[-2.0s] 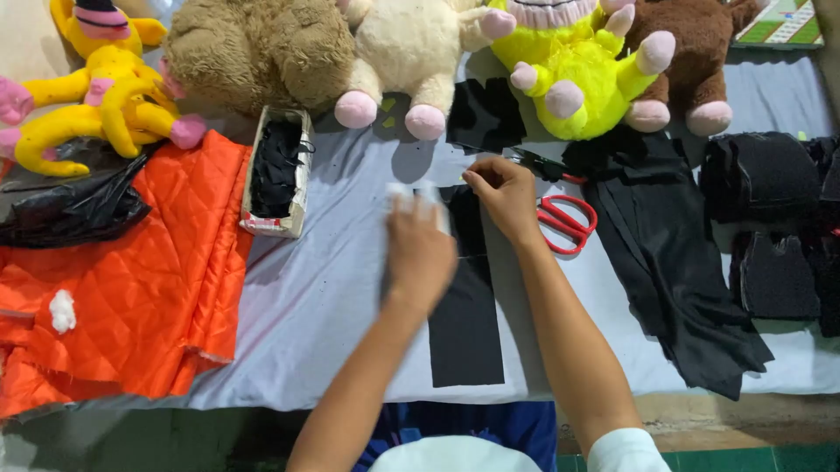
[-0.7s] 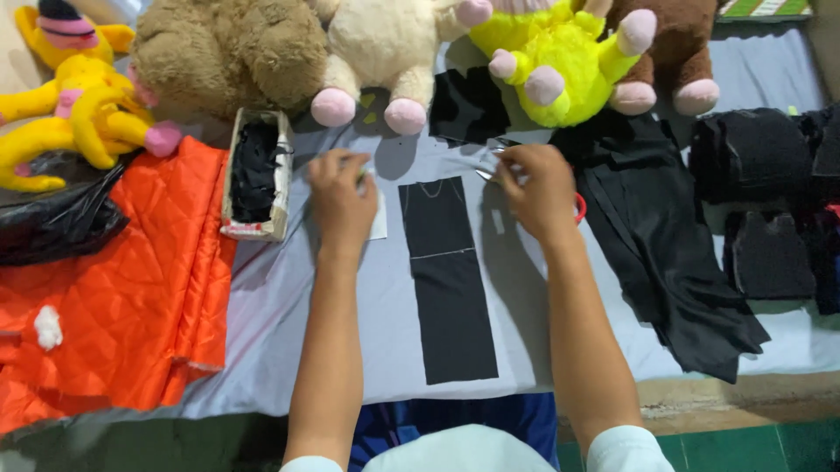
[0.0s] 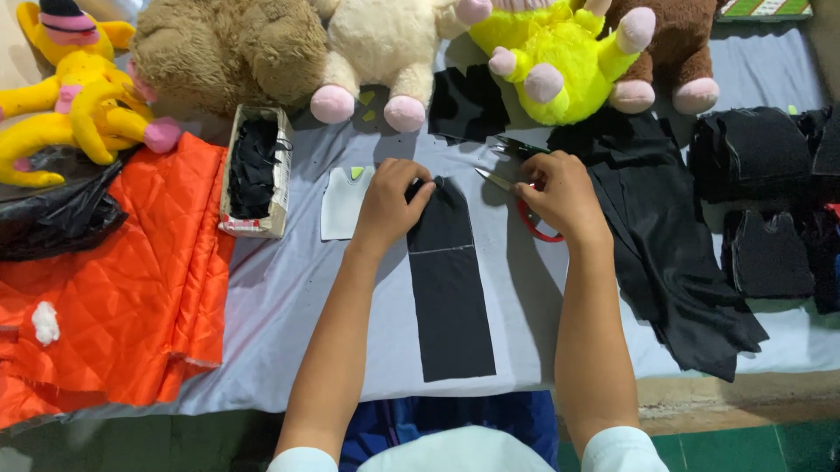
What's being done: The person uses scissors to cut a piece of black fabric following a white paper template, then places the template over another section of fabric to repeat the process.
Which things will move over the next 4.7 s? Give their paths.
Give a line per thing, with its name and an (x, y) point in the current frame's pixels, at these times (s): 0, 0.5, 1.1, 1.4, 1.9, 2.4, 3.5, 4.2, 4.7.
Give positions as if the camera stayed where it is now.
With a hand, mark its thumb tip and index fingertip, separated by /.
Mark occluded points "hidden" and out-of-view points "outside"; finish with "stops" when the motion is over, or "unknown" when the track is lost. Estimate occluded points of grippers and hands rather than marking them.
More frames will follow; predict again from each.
red-handled scissors: (520, 194) (519, 204) (523, 213) (526, 212) (528, 204) (484, 181) (487, 192) (477, 210) (454, 218)
chalk-marked black fabric strip: (449, 278) (444, 282) (440, 270) (440, 271) (443, 262) (430, 222) (443, 235) (399, 179) (406, 190)
left hand: (432, 183)/(430, 185) (412, 185)/(431, 185) (404, 184)/(423, 163) (420, 196)/(429, 173) (419, 188)/(431, 169) (391, 161)/(407, 138) (441, 220)/(424, 230) (390, 163)/(377, 134) (423, 202)/(417, 155)
right hand: (522, 190)/(525, 177) (523, 191)/(529, 183) (529, 222)/(527, 188) (532, 221)/(526, 186) (522, 210)/(515, 178) (476, 181)/(471, 162) (480, 210)/(472, 188) (471, 202)/(452, 213) (451, 228)/(435, 231)

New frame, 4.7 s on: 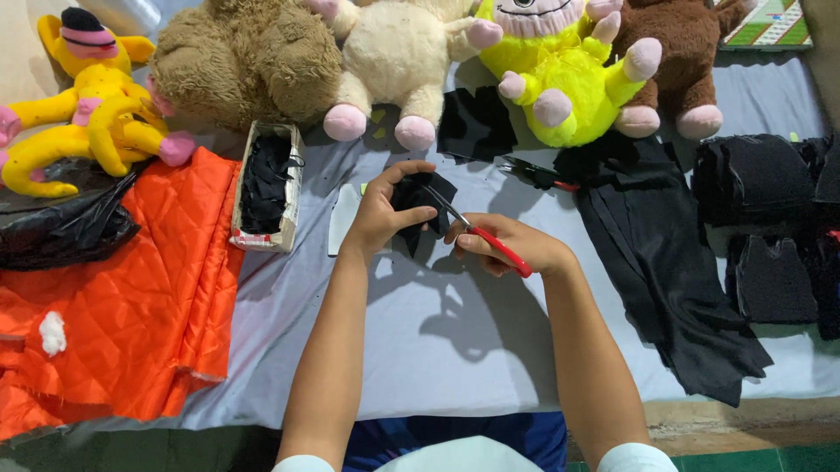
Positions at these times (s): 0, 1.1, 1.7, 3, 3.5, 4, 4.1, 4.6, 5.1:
red-handled scissors: (479, 233) (475, 234) (473, 233) (488, 229) (507, 190) (521, 180) (521, 193) (474, 239) (469, 235)
chalk-marked black fabric strip: (421, 203) (422, 202) (421, 202) (414, 203) (442, 216) (438, 206) (433, 200) (419, 196) (424, 204)
left hand: (435, 215)/(430, 169) (436, 218)/(433, 173) (430, 216)/(427, 170) (421, 215)/(417, 166) (436, 203)/(450, 183) (431, 198)/(440, 178) (427, 197)/(430, 171) (427, 206)/(417, 155) (443, 221)/(441, 171)
right hand: (463, 241)/(446, 244) (454, 242)/(455, 250) (453, 242)/(454, 252) (460, 230)/(462, 242) (480, 185)/(489, 166) (497, 172)/(501, 155) (499, 189)/(495, 169) (464, 257)/(441, 247) (456, 249)/(449, 249)

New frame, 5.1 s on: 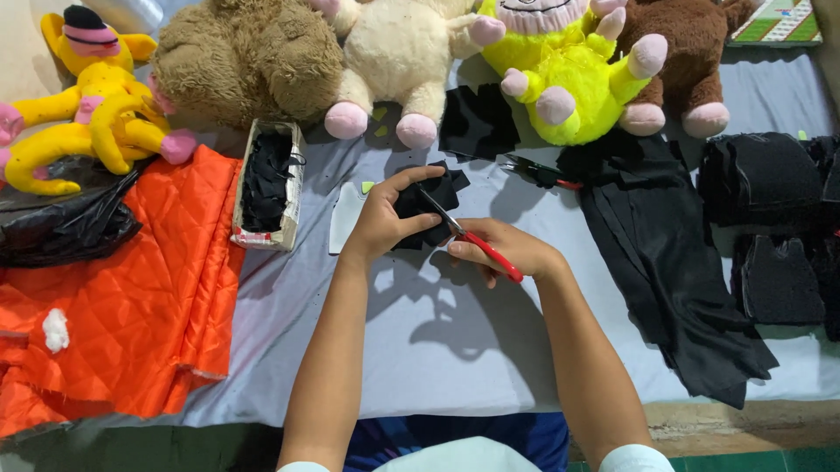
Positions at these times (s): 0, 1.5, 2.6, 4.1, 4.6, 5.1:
red-handled scissors: (469, 236) (466, 234) (518, 188) (471, 236) stops
chalk-marked black fabric strip: (423, 205) (424, 203) (454, 214) (434, 212) stops
left hand: (442, 222)/(440, 172) (439, 225)/(434, 173) (443, 197)/(450, 172) (437, 223)/(436, 178) stops
right hand: (455, 250)/(448, 250) (449, 244)/(460, 255) (488, 171)/(492, 164) (452, 245)/(462, 256) stops

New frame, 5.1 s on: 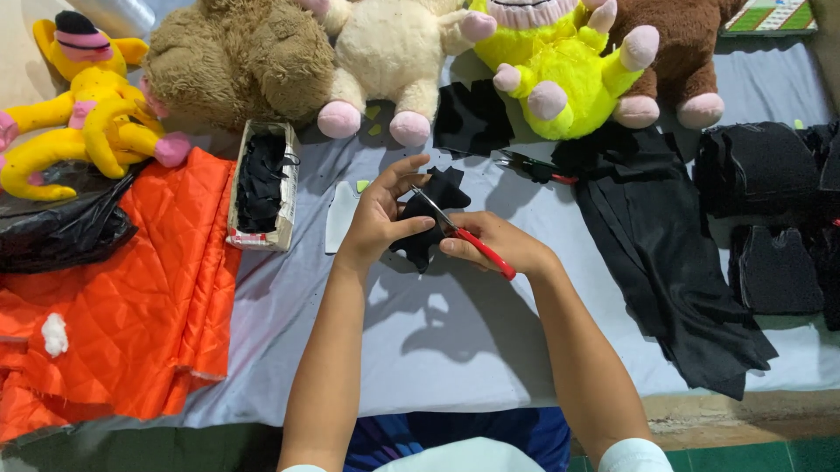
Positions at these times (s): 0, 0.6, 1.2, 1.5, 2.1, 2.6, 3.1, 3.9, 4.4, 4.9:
red-handled scissors: (462, 233) (461, 233) (474, 209) (481, 199) (487, 196) (498, 186) (488, 193) (482, 197) (484, 192) (467, 207)
chalk-marked black fabric strip: (425, 212) (426, 215) (426, 218) (432, 209) (458, 238) (414, 164) (441, 182) (434, 205) (434, 201) (392, 184)
left hand: (435, 222)/(425, 155) (438, 227)/(426, 155) (425, 206)/(410, 148) (413, 185)/(414, 150) (451, 202)/(469, 225) (390, 168)/(412, 150) (432, 194)/(449, 166) (445, 195)/(439, 189) (437, 190)/(403, 145) (412, 185)/(385, 141)
right hand: (445, 242)/(454, 254) (441, 238)/(452, 254) (447, 223)/(445, 201) (455, 207)/(454, 200) (464, 200)/(456, 193) (491, 166)/(469, 174) (462, 189)/(466, 182) (460, 202)/(454, 186) (459, 194)/(457, 175) (454, 199)/(431, 185)

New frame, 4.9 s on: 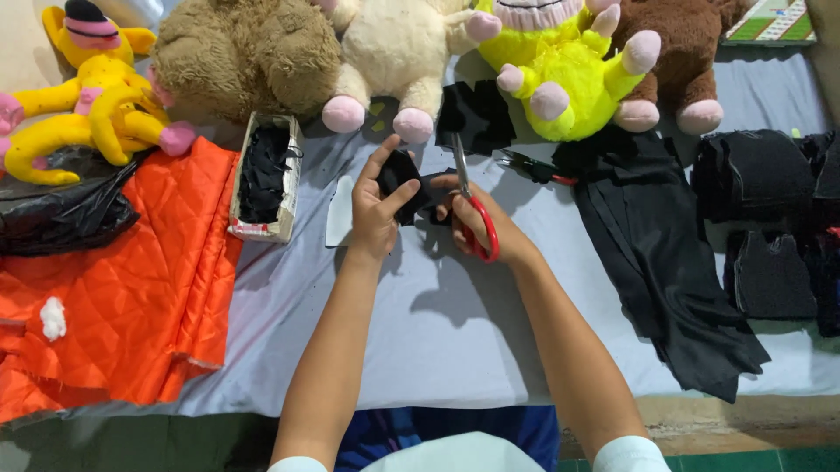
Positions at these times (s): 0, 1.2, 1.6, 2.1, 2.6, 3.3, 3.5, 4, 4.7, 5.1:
red-handled scissors: (472, 205) (456, 228) (449, 227) (449, 226) (449, 226) (451, 226) (449, 225) (449, 226) (460, 229) (459, 228)
chalk-marked black fabric strip: (399, 180) (386, 164) (392, 166) (392, 166) (389, 165) (390, 164) (390, 164) (390, 165) (407, 173) (403, 171)
left hand: (418, 181)/(393, 137) (409, 186)/(357, 120) (419, 190)/(368, 121) (422, 192)/(368, 119) (420, 191)/(363, 117) (420, 191)/(364, 116) (419, 189)/(363, 115) (419, 191)/(361, 116) (431, 205)/(384, 124) (431, 203)/(381, 120)
right hand: (460, 196)/(437, 182) (435, 225)/(421, 235) (431, 229)/(420, 235) (427, 226)/(434, 247) (427, 228)/(435, 248) (427, 227)/(439, 248) (427, 228)/(441, 250) (425, 226)/(444, 249) (436, 223)/(442, 252) (437, 224)/(443, 254)

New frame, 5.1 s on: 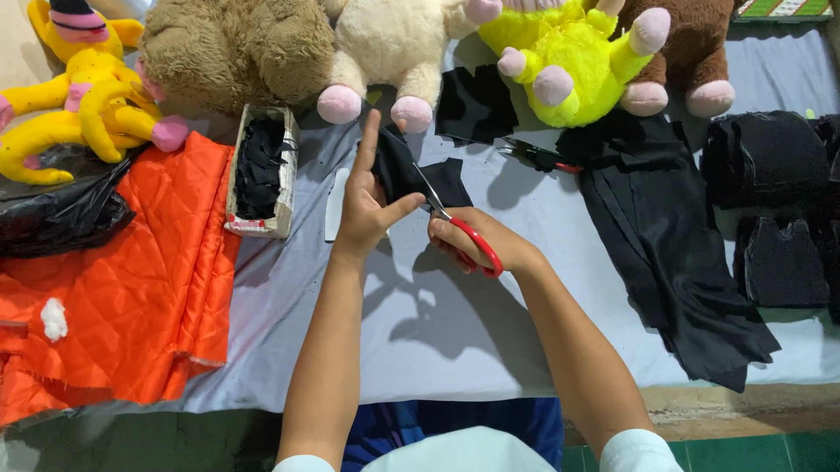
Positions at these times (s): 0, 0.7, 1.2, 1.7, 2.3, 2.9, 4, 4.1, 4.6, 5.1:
red-handled scissors: (457, 223) (458, 220) (458, 218) (456, 217) (459, 217) (483, 171) (494, 187) (499, 186) (467, 201) (466, 203)
chalk-marked black fabric strip: (398, 165) (411, 173) (409, 171) (407, 172) (408, 171) (438, 184) (407, 159) (400, 156) (375, 153) (394, 166)
left hand: (427, 198)/(373, 113) (440, 209)/(393, 120) (439, 205)/(391, 119) (438, 208)/(390, 119) (437, 209)/(389, 121) (458, 219)/(423, 133) (402, 141)/(408, 128) (396, 146)/(405, 129) (397, 161)/(380, 121) (417, 186)/(402, 126)
right hand: (433, 220)/(441, 250) (432, 214)/(448, 244) (431, 216)/(451, 245) (427, 215)/(452, 246) (433, 212)/(454, 247) (460, 170)/(460, 169) (469, 210)/(477, 187) (475, 221)/(477, 190) (466, 209)/(450, 185) (459, 205)/(441, 202)

